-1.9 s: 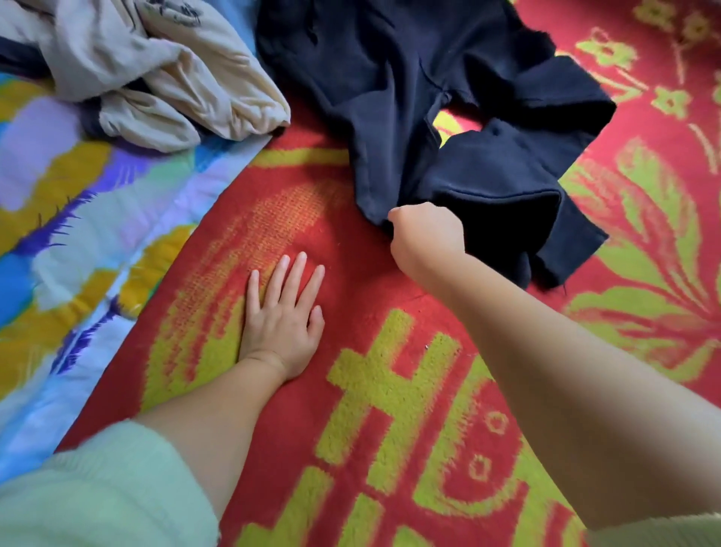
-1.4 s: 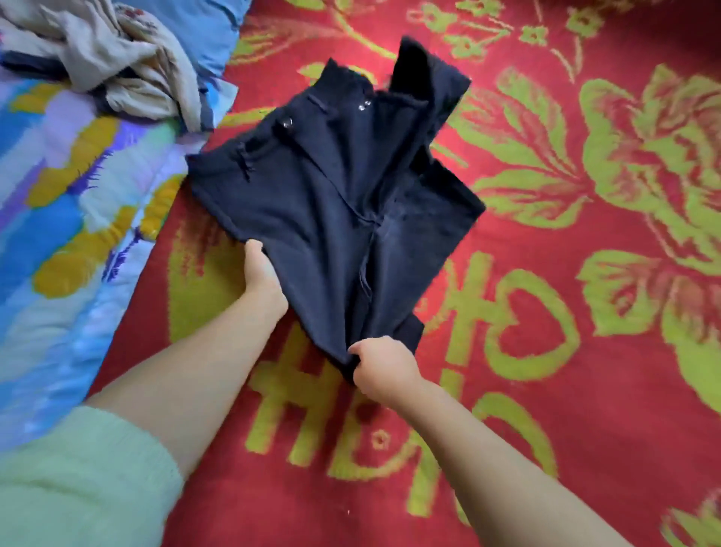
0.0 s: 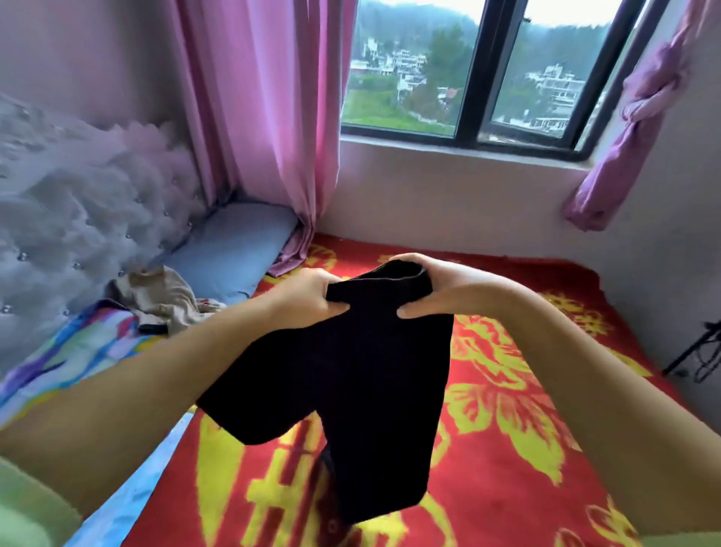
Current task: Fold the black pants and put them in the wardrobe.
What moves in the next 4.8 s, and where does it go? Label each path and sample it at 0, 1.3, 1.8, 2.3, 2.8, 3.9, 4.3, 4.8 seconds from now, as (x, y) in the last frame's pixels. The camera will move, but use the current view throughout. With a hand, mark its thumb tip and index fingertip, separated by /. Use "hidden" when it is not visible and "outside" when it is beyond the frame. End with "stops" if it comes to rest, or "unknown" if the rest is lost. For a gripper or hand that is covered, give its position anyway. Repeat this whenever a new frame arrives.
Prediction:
black pants: (366, 378) (112, 148) (408, 379) (442, 485) (429, 496) (480, 495) (441, 492) (404, 475)
left hand: (348, 306)/(347, 310) outside (524, 385)/(511, 369) outside outside (458, 529)/(451, 521) (352, 523)/(346, 507) (322, 455)/(306, 451)

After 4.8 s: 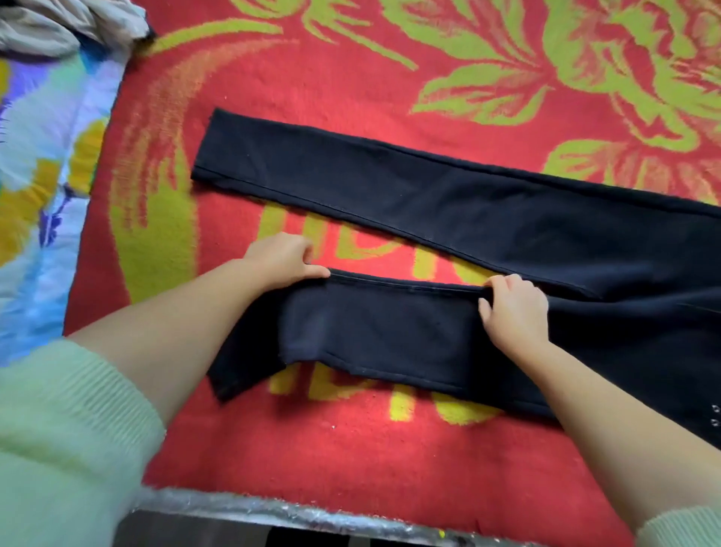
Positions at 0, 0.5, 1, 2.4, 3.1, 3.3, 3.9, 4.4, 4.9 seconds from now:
black pants: (473, 310) (420, 291) (439, 295) (397, 221) (462, 249) (502, 257) (645, 283) (561, 246) (637, 276)
left hand: (330, 271)/(302, 265) (230, 233)/(219, 207) (183, 288)/(223, 250) (178, 168)/(172, 166) (361, 280)/(381, 225) (495, 329)/(535, 291) (592, 261)/(580, 266) (529, 305)/(507, 266) (574, 295)/(554, 260)
right hand: (484, 303)/(493, 292) (438, 277)/(445, 265) (416, 358)/(385, 300) (419, 201)/(432, 212) (542, 353)/(545, 303) (639, 414)/(652, 349) outside (703, 252)/outside outside

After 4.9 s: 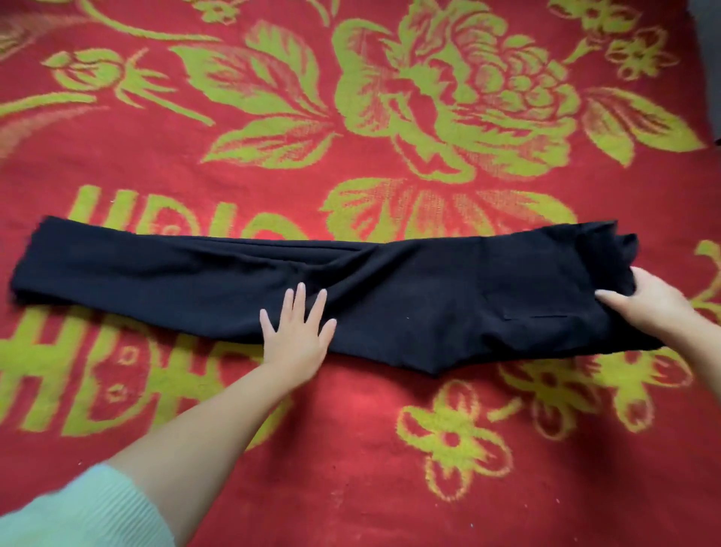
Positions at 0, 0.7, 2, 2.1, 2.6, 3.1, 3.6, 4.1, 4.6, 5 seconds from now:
black pants: (360, 299) (349, 304) (232, 263) (246, 265) (254, 285) (398, 299) (428, 297) (480, 309) (504, 311) (601, 317)
left hand: (331, 320)/(320, 288) (261, 257)/(262, 251) (48, 248)/(48, 253) (58, 251)/(57, 257) (69, 222)/(69, 207) (208, 269)/(189, 250) (256, 259)/(261, 222) (360, 284)/(344, 261) (425, 275)/(419, 250) (653, 303)/(640, 264)
right hand: (594, 294)/(611, 284) (355, 270)/(355, 262) (195, 231)/(199, 226) (191, 250)/(195, 221) (132, 233)/(163, 233) (313, 281)/(337, 245) (301, 272)/(319, 260) (490, 290)/(514, 265) (492, 287)/(481, 284) outside

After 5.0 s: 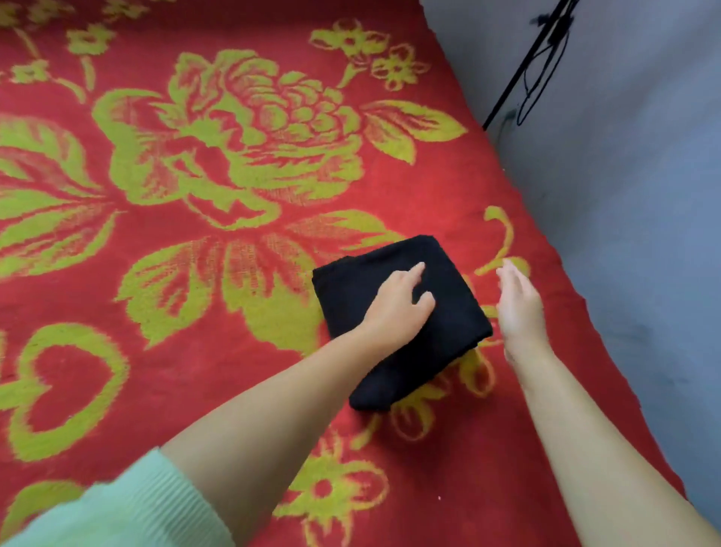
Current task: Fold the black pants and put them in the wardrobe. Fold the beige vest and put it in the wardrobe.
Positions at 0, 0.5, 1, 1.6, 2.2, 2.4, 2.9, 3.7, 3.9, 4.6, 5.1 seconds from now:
black pants: (403, 318) (399, 320) (392, 306) (37, 343) hidden hidden hidden hidden hidden hidden hidden
left hand: (432, 293)/(420, 260) (376, 393)/(383, 329) (389, 390)/(383, 323) outside unknown
right hand: (500, 268)/(499, 257) (463, 365)/(424, 314) (469, 345)/(430, 310) (184, 384)/(62, 357) unknown

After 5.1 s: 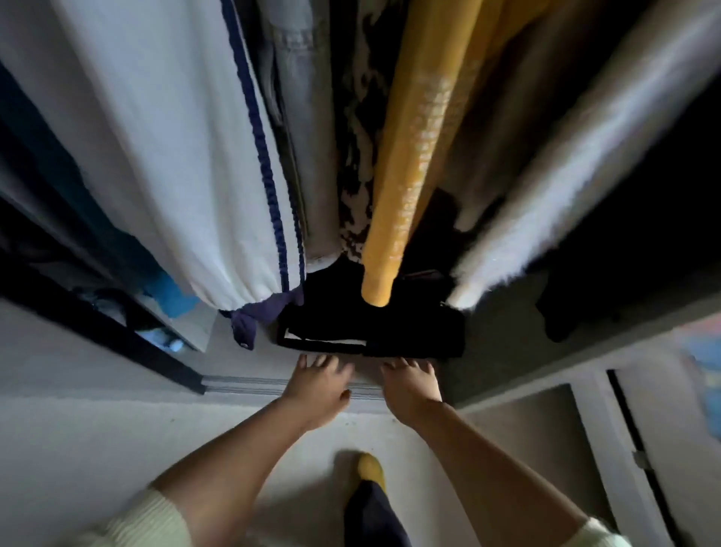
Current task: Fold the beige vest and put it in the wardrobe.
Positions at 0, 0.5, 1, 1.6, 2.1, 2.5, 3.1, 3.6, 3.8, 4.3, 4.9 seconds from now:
left hand: (348, 386)/(348, 358) (713, 522)/(662, 456) outside outside outside outside outside outside outside outside unknown
right hand: (391, 381)/(381, 361) outside/(693, 510) unknown

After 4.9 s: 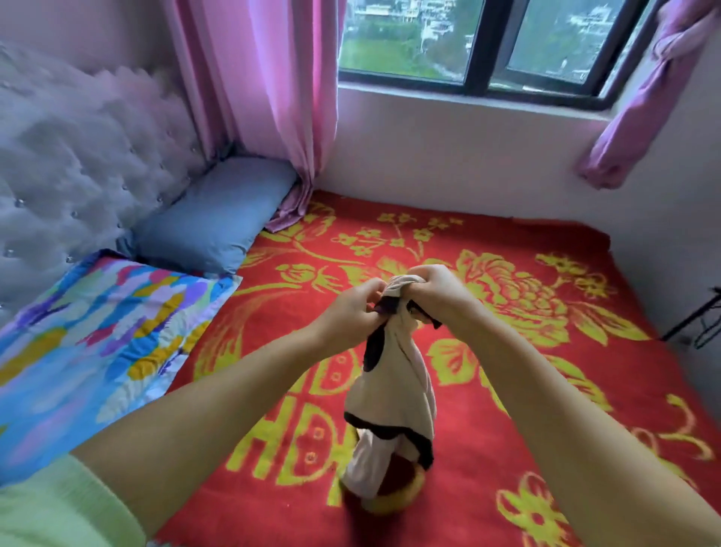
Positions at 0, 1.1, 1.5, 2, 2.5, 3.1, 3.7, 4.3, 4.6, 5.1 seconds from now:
beige vest with dark trim: (392, 389) (362, 340) (387, 336) (376, 280) (398, 250) (359, 396) (374, 344) (374, 348) (385, 401) (387, 416)
left hand: (393, 306)/(397, 301) (294, 218)/(296, 215) (275, 199)/(269, 222) (292, 126)/(297, 146) (302, 246)/(297, 256) (266, 472)/(247, 470) (341, 317)/(336, 298) (301, 370)/(318, 362) (296, 454)/(308, 458) (323, 366)/(309, 356)
right hand: (400, 291)/(396, 299) (484, 232)/(484, 242) (492, 275)/(477, 249) (520, 170)/(500, 168) (506, 255)/(489, 254) (438, 508)/(442, 521) (433, 335)/(437, 323) (441, 412)/(437, 413) (462, 450)/(460, 457) (276, 529)/(286, 489)

